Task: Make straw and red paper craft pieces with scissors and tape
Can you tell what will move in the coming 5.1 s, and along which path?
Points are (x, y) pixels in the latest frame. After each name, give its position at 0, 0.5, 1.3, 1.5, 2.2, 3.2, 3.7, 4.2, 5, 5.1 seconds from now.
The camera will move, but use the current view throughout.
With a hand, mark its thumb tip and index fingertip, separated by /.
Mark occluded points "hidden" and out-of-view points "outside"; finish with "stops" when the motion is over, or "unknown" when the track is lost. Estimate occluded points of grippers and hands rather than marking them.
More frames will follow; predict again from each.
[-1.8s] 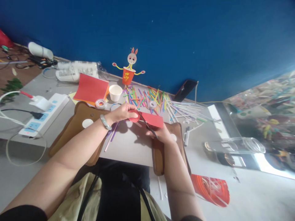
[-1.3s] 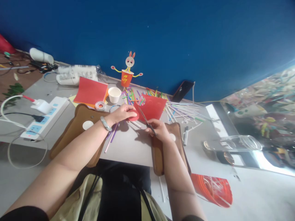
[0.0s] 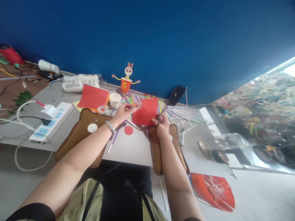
scissors: (162, 112) (159, 120) (162, 115) (163, 114) (163, 114) (146, 123) stops
red paper sheet with cutouts: (146, 112) (143, 130) (143, 117) (143, 117) (146, 116) (139, 102) (133, 103) (136, 107) stops
left hand: (135, 108)/(133, 107) (141, 119)/(141, 116) (137, 109)/(137, 112) (137, 115)/(137, 115) (137, 114)/(136, 117) (134, 108)/(132, 108) (137, 107)/(135, 106) (140, 114)/(139, 114) (141, 115)/(140, 116) (140, 115)/(140, 116)
right hand: (152, 119)/(157, 116) (154, 127)/(155, 121) (153, 119)/(159, 117) (154, 118)/(160, 117) (153, 119)/(159, 116) (141, 128)/(144, 123) (139, 128)/(141, 126) (139, 126)/(142, 126) stops

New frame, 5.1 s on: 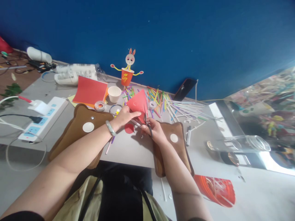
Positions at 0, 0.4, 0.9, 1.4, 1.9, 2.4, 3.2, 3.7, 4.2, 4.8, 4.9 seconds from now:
red paper sheet with cutouts: (138, 103) (138, 103) (138, 103) (140, 103) (143, 102) (144, 103) (147, 106) (150, 106) (152, 108) stops
right hand: (141, 125)/(145, 125) (141, 125)/(146, 124) (141, 126)/(146, 124) (141, 126)/(146, 125) (141, 127)/(146, 125) (142, 128)/(145, 124) stops

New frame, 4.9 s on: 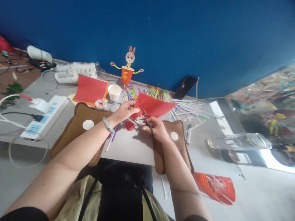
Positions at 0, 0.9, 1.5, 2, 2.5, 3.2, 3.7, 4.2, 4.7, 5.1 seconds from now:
red paper sheet with cutouts: (153, 106) (151, 109) (151, 108) (149, 106) (147, 107) (146, 107) (146, 106) (146, 108) (146, 111) (146, 111)

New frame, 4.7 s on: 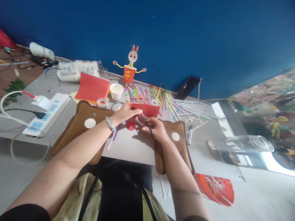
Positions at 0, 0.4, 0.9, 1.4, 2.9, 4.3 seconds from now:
red paper sheet with cutouts: (148, 110) (148, 111) (148, 111) (145, 108) (144, 106) (144, 106)

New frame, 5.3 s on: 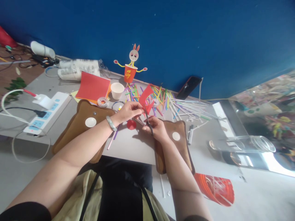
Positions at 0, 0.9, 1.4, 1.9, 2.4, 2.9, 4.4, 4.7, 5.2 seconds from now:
scissors: (148, 121) (149, 121) (148, 122) (148, 123) (149, 123) (149, 124) (150, 125) (164, 119) (143, 126)
red paper sheet with cutouts: (146, 97) (145, 97) (141, 101) (141, 101) (142, 101) (141, 102) (144, 107) (143, 116) (140, 117)
small red paper circle: hidden hidden hidden hidden hidden hidden (140, 115) (140, 116) (136, 124)
left hand: (144, 111)/(141, 112) (143, 110)/(141, 112) (142, 112)/(139, 114) (142, 113)/(139, 115) (141, 113)/(138, 115) (141, 114)/(139, 116) (141, 115)/(138, 117) (141, 119)/(137, 121) (134, 129)/(135, 127)
right hand: (142, 129)/(146, 123) (143, 129)/(146, 123) (142, 131)/(146, 124) (143, 132)/(146, 126) (144, 133)/(147, 126) (144, 133)/(147, 126) (146, 132)/(148, 128) (157, 126)/(158, 120) (141, 136)/(144, 123)

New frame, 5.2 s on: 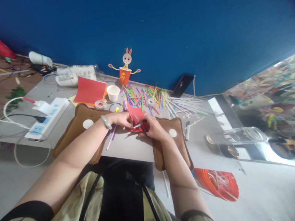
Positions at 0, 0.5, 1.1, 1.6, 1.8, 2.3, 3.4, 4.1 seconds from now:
scissors: (140, 125) (146, 120) (164, 112) (166, 111) (166, 112) (164, 117) (165, 110) (168, 110)
red paper sheet with cutouts: (136, 117) (136, 112) (144, 108) (148, 115) (149, 115) (146, 121) (142, 118) (143, 110)
small red paper circle: (133, 123) (130, 130) stops
left hand: (131, 128)/(132, 126) (132, 128)/(131, 128) (131, 128)/(131, 129) (133, 125)/(134, 125) (139, 119)/(136, 120) (143, 120)/(144, 104) (142, 113)/(138, 112) unknown
right hand: (139, 135)/(141, 122) (144, 124)/(144, 119) (153, 116)/(159, 111) (155, 115)/(161, 110) (155, 116)/(161, 111) (155, 124)/(157, 115) (154, 113)/(159, 111) (156, 112)/(162, 110)

